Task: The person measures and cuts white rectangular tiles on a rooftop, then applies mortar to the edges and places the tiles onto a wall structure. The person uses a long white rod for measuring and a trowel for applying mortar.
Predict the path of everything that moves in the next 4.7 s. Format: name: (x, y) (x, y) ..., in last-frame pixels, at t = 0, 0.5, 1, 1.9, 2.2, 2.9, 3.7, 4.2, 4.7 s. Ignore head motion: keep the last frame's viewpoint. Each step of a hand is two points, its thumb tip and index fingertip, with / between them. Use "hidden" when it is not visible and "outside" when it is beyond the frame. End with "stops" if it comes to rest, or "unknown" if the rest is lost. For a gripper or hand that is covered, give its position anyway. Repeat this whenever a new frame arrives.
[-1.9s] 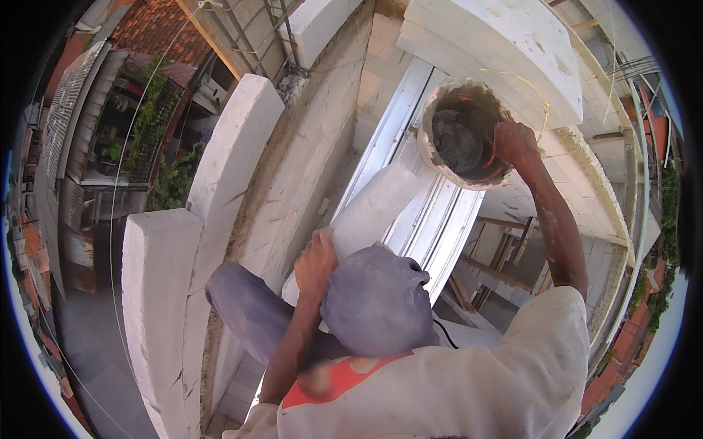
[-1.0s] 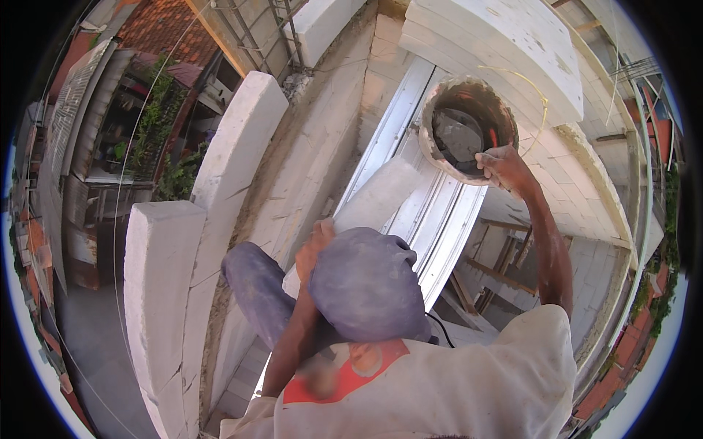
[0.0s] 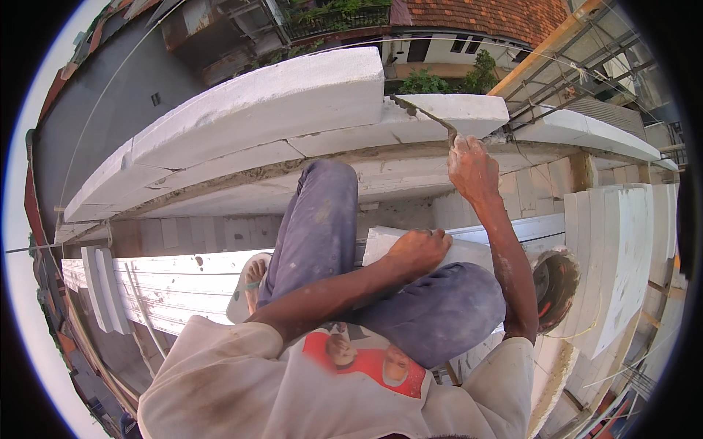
metal trowel with wooden handle: (431, 117) (482, 120) (570, 288) (530, 300) (542, 308) (527, 194) (487, 114) (463, 140) (426, 144)
white rectangular block: (439, 248) (445, 251) (457, 255) (461, 255) (461, 256) (455, 255) (449, 252) stops
right hand: (456, 156)/(459, 141) (492, 153)/(498, 133) (563, 309)/(564, 315) (529, 319)/(524, 329) (528, 325)/(524, 332) (531, 219)/(520, 223) (496, 150)/(502, 142) (474, 170)/(477, 155) (445, 168)/(446, 156)

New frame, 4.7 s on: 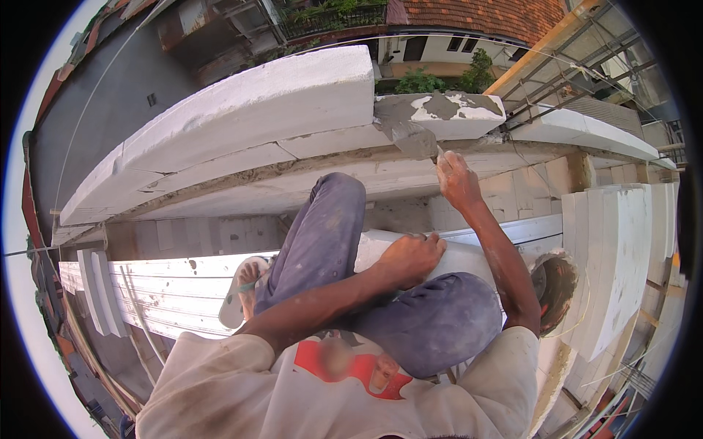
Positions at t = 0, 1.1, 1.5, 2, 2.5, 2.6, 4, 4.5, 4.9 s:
metal trowel with wooden handle: (421, 145) (555, 308) (532, 307) (546, 300) (509, 150) (504, 130) (508, 145) (441, 149) (429, 112)
left hand: (427, 258)/(431, 246) (416, 249)/(422, 241) (418, 254)/(425, 239) (415, 250)/(421, 243) (416, 254)/(422, 246) (419, 256)/(425, 247) (424, 256)/(428, 246) stops
right hand: (440, 170)/(441, 157) (551, 325)/(554, 333) (529, 318)/(531, 321) (533, 321)/(528, 329) (505, 183)/(503, 179) (494, 171)/(501, 162) (502, 182)/(514, 168) (455, 184)/(458, 167) (449, 151)/(450, 131)

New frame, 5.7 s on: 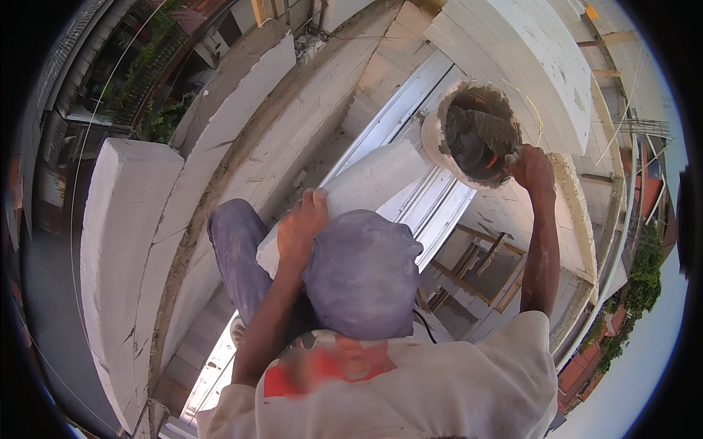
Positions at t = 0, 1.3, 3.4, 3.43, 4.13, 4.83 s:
metal trowel with wooden handle: (500, 137) (431, 111) (179, 158) (176, 159) (371, 60) (473, 156)
white rectangular block: (354, 191) (342, 193) (343, 200) (342, 199) (339, 201) (353, 190)
left hand: (318, 208)/(315, 198) (323, 210)/(319, 199) (328, 220)/(323, 210) (328, 221)/(323, 213) (324, 217)/(320, 198) (317, 215)/(310, 184)
right hand: (510, 154)/(519, 158) (446, 143)/(450, 154) (190, 194)/(207, 185) (187, 196)/(204, 187) (371, 135)/(369, 114) (474, 164)/(478, 152)

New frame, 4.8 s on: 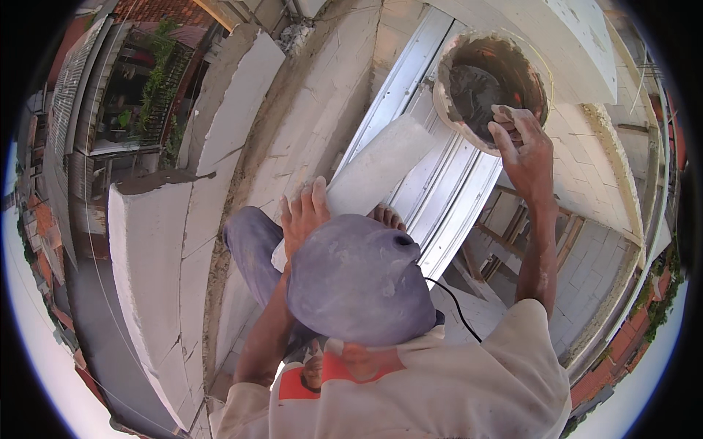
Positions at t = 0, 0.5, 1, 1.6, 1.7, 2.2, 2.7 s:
metal trowel with wooden handle: (497, 119) (517, 126) stops
white rectangular block: (368, 176) (351, 187) (316, 175) (376, 162) (383, 152) (369, 28) (241, 33)
left hand: (334, 207)/(320, 177) (329, 227)/(303, 193) (301, 245)/(259, 201) (323, 185)/(355, 125) (337, 169)/(394, 129) (376, 89)/(302, 56) (212, 83)/(180, 43)
right hand: (496, 130)/(499, 114) (365, 217)/(371, 188) (353, 196)/(355, 168) (395, 94)/(360, 108) (427, 94)/(388, 97) (446, 86)/(410, 64) (274, 64)/(267, 63)

